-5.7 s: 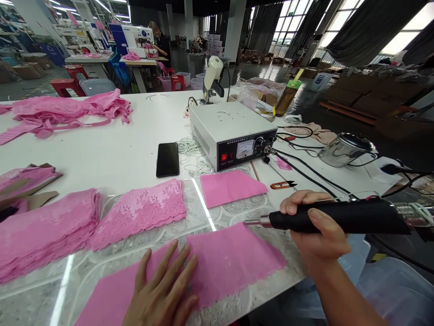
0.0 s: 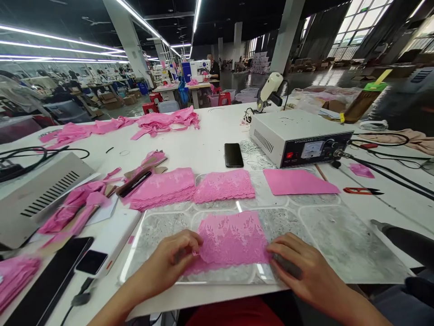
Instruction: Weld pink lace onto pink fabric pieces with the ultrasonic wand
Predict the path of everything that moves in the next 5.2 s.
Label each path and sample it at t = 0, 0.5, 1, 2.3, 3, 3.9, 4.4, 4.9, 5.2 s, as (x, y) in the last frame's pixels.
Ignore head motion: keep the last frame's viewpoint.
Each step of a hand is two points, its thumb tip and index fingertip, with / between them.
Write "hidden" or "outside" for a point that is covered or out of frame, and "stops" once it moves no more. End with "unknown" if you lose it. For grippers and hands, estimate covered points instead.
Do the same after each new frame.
pink lace panel with fabric lining: (232, 240) (226, 243) (220, 239) (162, 185) stops
pink lace piece: (224, 185) (224, 185) (224, 185) (224, 184) (222, 183) (224, 181) (222, 183) (221, 242) (217, 243)
left hand: (195, 250)/(198, 258) (185, 268)/(190, 272) unknown
right hand: (277, 256)/(268, 255) (270, 258)/(260, 255) (259, 239)/(263, 250) (237, 195)/(235, 196) (222, 192)/(217, 190) (245, 185)/(236, 184) (250, 187)/(239, 186) (257, 242)/(241, 241) (230, 260)/(220, 254)

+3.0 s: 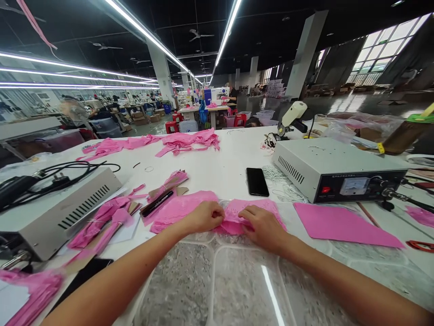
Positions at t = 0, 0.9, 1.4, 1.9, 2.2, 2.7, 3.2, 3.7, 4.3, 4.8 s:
pink lace piece: (248, 214) (249, 211) (248, 213) (250, 292) (247, 293) (255, 290) (258, 287) (289, 288) (292, 282) (292, 282)
plain pink fabric piece: (340, 225) (340, 225) (340, 225) (340, 225) (340, 225) (340, 225) (340, 225) (340, 225) (340, 225) (330, 217)
left hand: (229, 221)/(227, 215) (229, 220)/(227, 220) (223, 224)/(221, 227) (199, 302)/(201, 322) (197, 299)/(198, 320) (199, 312)/(204, 316) (197, 324)/outside (264, 321)/(288, 298) (306, 239)/(309, 241) (320, 230)/(316, 222)
right hand: (248, 225)/(242, 221) (275, 219)/(263, 216) (282, 224)/(268, 221) (301, 304)/(277, 297) outside/(252, 312) (211, 287)/(213, 300) (296, 255)/(294, 260) (401, 305)/(400, 320) (379, 245)/(369, 248) (354, 224)/(347, 228)

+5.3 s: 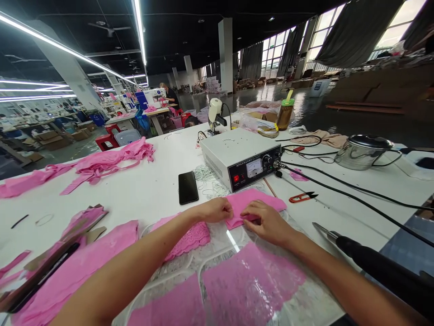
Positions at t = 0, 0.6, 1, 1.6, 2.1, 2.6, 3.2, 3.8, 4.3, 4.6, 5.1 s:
plain pink fabric piece: (251, 203) (245, 206) (256, 284) (259, 291) (257, 285) (259, 285) (259, 285) (259, 282) (260, 287) (254, 297) (246, 287)
left hand: (237, 222)/(236, 216) (230, 227)/(228, 227) (223, 325)/outside outside (230, 309)/(233, 319) (249, 293)/(255, 292) (248, 290)/(252, 290) (246, 289)/(251, 289) (255, 275)/(263, 278) (279, 273)/(292, 252) (271, 261)/(272, 267)
right hand: (244, 219)/(242, 220) (264, 215)/(259, 217) (293, 288)/(281, 288) (302, 308)/(285, 297) (299, 267)/(299, 273) (293, 259)/(293, 267) (293, 259)/(296, 268) (293, 259)/(297, 267) (294, 261)/(299, 269) (289, 261)/(297, 272) (291, 266)/(289, 271)

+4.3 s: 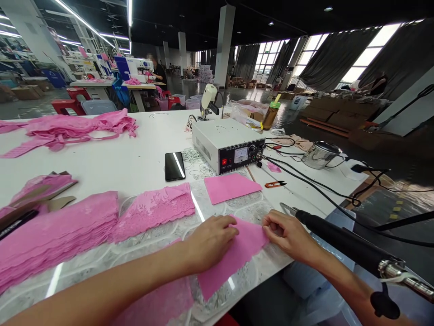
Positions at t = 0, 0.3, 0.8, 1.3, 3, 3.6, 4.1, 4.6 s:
plain pink fabric piece: (234, 250) (227, 258) (223, 251) (227, 253) (146, 297) (147, 300) (139, 303) (145, 295)
plain pink fabric piece: hidden hidden (252, 241) (255, 244) (225, 253) (235, 242) stops
left hand: (233, 238)/(239, 240) (252, 236)/(263, 220) (247, 227)/(247, 232) (249, 227)/(258, 230) (117, 285)/(120, 295) (85, 323)/outside outside outside
right hand: (264, 227)/(267, 233) (260, 226)/(265, 234) (261, 230)/(259, 235) (258, 237)/(253, 235) (248, 252)/(240, 247) (196, 273)/(194, 282) (193, 276)/(188, 288) (191, 258)/(190, 266)

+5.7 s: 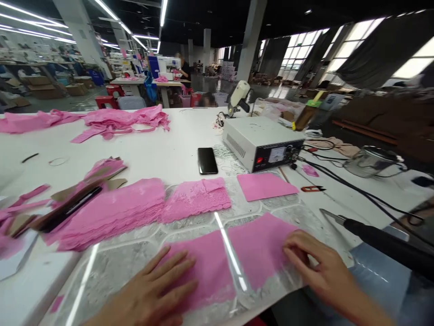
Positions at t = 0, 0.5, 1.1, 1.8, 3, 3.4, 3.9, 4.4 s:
black ultrasonic welding wand: hidden (415, 263) outside outside outside outside outside outside
plain pink fabric piece: (263, 246) (278, 241) (288, 237) (291, 238) (289, 238) stops
left hand: (179, 315)/(204, 283) (286, 250)/(300, 238) (287, 255)/(310, 245) (292, 255)/(311, 243) (292, 253)/(306, 236) (294, 256)/(308, 238) stops
right hand: (285, 248)/(285, 258) (370, 244)/(385, 234) outside outside outside outside outside outside

